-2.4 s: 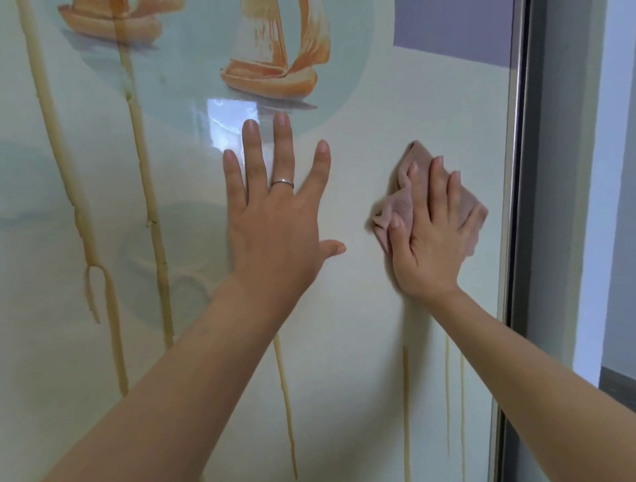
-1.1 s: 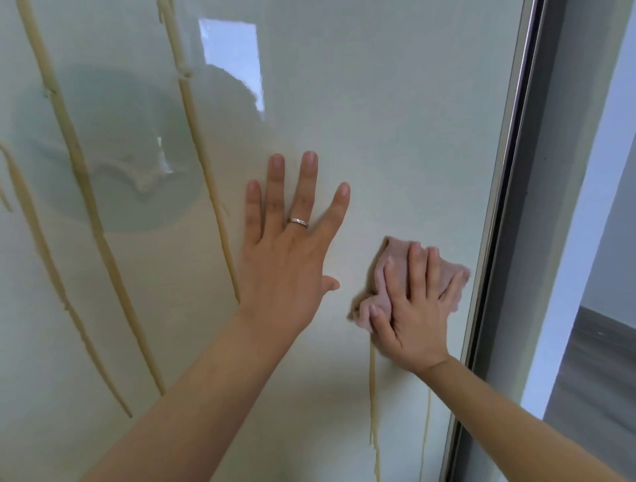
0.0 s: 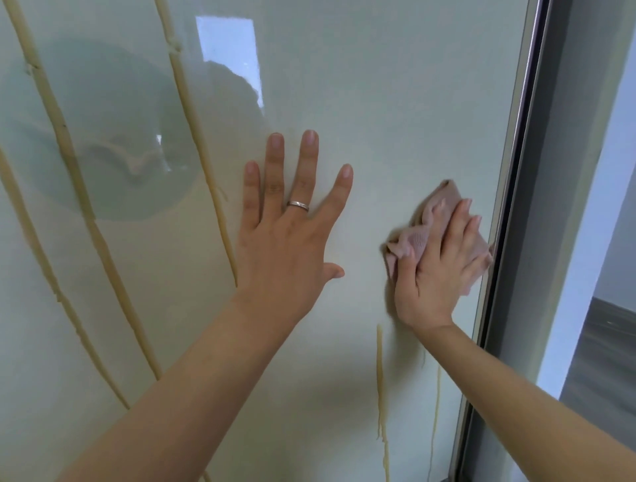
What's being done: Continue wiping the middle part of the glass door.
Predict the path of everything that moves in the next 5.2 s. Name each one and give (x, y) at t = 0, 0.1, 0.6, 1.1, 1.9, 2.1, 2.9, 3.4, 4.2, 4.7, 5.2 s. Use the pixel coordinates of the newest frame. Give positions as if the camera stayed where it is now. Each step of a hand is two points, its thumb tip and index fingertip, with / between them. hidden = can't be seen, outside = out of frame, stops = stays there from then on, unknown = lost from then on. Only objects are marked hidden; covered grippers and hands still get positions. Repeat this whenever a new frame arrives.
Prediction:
pink cleaning cloth: (438, 241) (434, 239) (435, 310) (414, 295) (407, 356) (397, 375) (418, 366) (427, 393) (420, 442) (416, 481) outside
left hand: (332, 270)/(339, 158) (332, 269)/(339, 159) (336, 363)/(353, 278) (339, 360)/(352, 278) (353, 353)/(349, 277) (356, 352)/(360, 278) (339, 358)/(354, 283) (342, 431)/(368, 360) (349, 426)/(373, 360) stops
right hand: (411, 236)/(439, 202) (404, 239)/(436, 199) (407, 311)/(433, 274) (383, 297)/(411, 256) (379, 357)/(406, 316) (369, 373)/(393, 337) (393, 369)/(420, 333) (405, 395)/(431, 365) (407, 438)/(435, 416) (404, 469)/(437, 451) (374, 477)/(414, 457)

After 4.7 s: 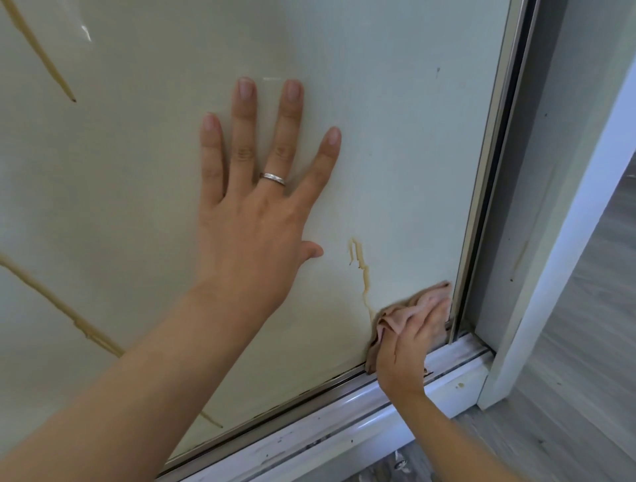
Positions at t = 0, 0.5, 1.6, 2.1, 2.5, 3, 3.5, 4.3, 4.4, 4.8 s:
pink cleaning cloth: (409, 320) (382, 326) (362, 322) (363, 288) (365, 333) (402, 307) (321, 41) (213, 90) (235, 116) (218, 40)
left hand: (311, 250)/(327, 120) (312, 250)/(327, 119) (313, 251)/(329, 120) (315, 241)/(325, 119) (313, 250)/(330, 121) (313, 250)/(331, 122) (179, 171)/outside (94, 36)/outside (103, 47)/outside (85, 47)/outside
right hand: (394, 309)/(436, 286) (358, 324)/(407, 294) (340, 333)/(371, 293) (329, 299)/(354, 253) (344, 342)/(374, 303) (379, 302)/(424, 278) (260, 62)/outside (171, 132)/(137, 13) (194, 166)/(151, 59) (179, 101)/outside

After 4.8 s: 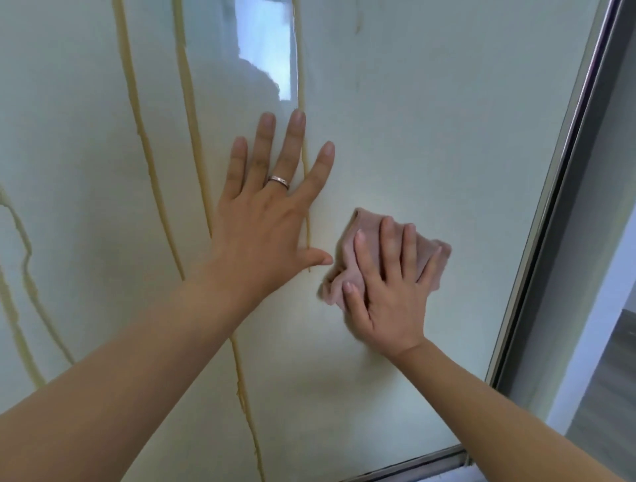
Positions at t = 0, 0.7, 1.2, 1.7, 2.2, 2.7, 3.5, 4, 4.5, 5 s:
pink cleaning cloth: (384, 257) (343, 77) (341, 28) outside outside outside outside outside outside outside
left hand: (330, 255)/(328, 136) (260, 89)/outside (260, 83)/outside outside outside outside outside outside outside outside
right hand: (349, 272)/(362, 225) (297, 93)/(301, 28) (291, 39)/outside outside outside outside outside outside outside outside

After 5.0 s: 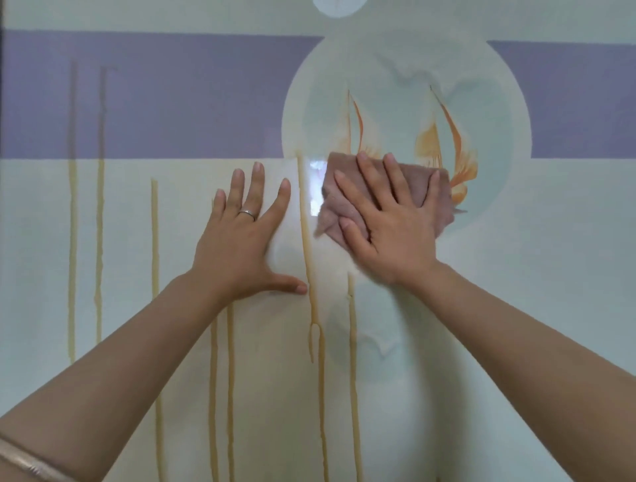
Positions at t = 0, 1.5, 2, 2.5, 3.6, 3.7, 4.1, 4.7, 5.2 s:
pink cleaning cloth: (385, 199) (362, 200) (356, 256) (365, 247) (377, 279) (366, 345) (371, 354) (362, 463) outside
left hand: (310, 290)/(283, 175) (311, 288)/(284, 172) (272, 332)/(236, 212) (272, 328)/(238, 211) (272, 334)/(239, 214) (275, 340)/(233, 221) (306, 438)/(274, 321) (318, 438)/(269, 318) (310, 440)/(269, 317)
right hand: (345, 213)/(340, 174) (326, 220)/(316, 177) (319, 268)/(314, 222) (326, 265)/(323, 219) (334, 288)/(344, 241) (318, 362)/(320, 312) (323, 366)/(327, 320) outside/(311, 432) outside/(315, 462)

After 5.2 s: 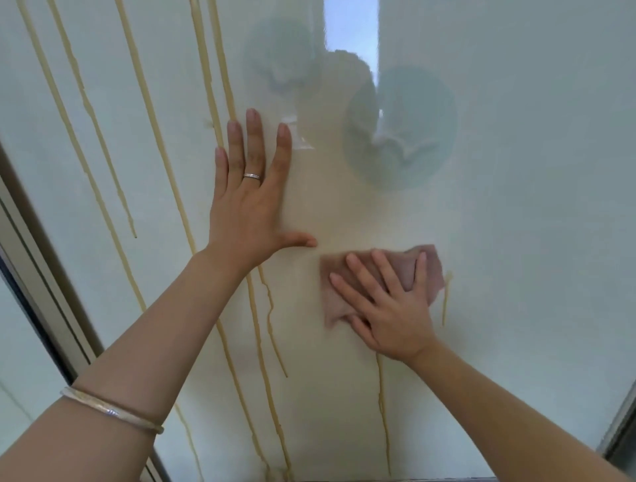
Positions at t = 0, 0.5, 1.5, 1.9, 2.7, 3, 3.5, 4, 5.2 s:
pink cleaning cloth: (382, 283) (422, 314) (406, 300) (395, 323) (377, 338) (394, 318) (382, 321) (387, 342) (391, 459)
left hand: (328, 240)/(277, 124) (322, 241)/(275, 122) (328, 241)/(276, 127) (336, 322)/(307, 247) (336, 318)/(303, 248) (329, 318)/(303, 249) (328, 318)/(302, 250) (329, 352)/(309, 294) (320, 417)/(316, 369)
right hand: (344, 301)/(333, 264) (379, 328)/(378, 288) (367, 315)/(361, 276) (356, 335)/(354, 299) (340, 348)/(344, 313) (357, 331)/(359, 295) (351, 332)/(354, 296) (352, 353)/(354, 318) (366, 462)/(376, 436)

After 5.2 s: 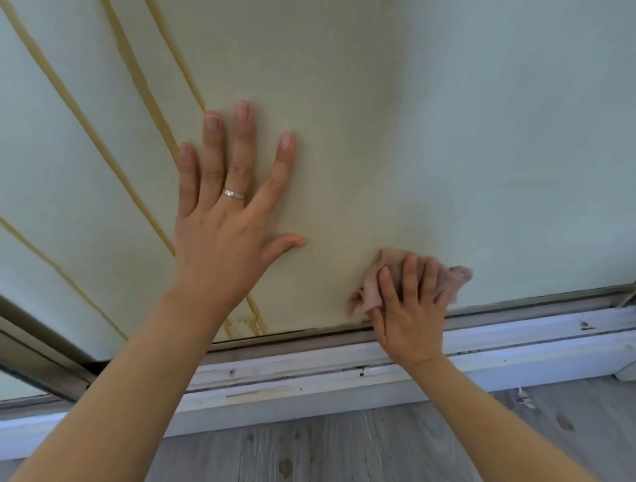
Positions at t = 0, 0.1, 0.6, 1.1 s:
pink cleaning cloth: (407, 283) (408, 281) (423, 300) (384, 311)
right hand: (370, 295)/(385, 256) (370, 292)/(387, 252) (406, 303)/(377, 281) (381, 324)/(342, 303)

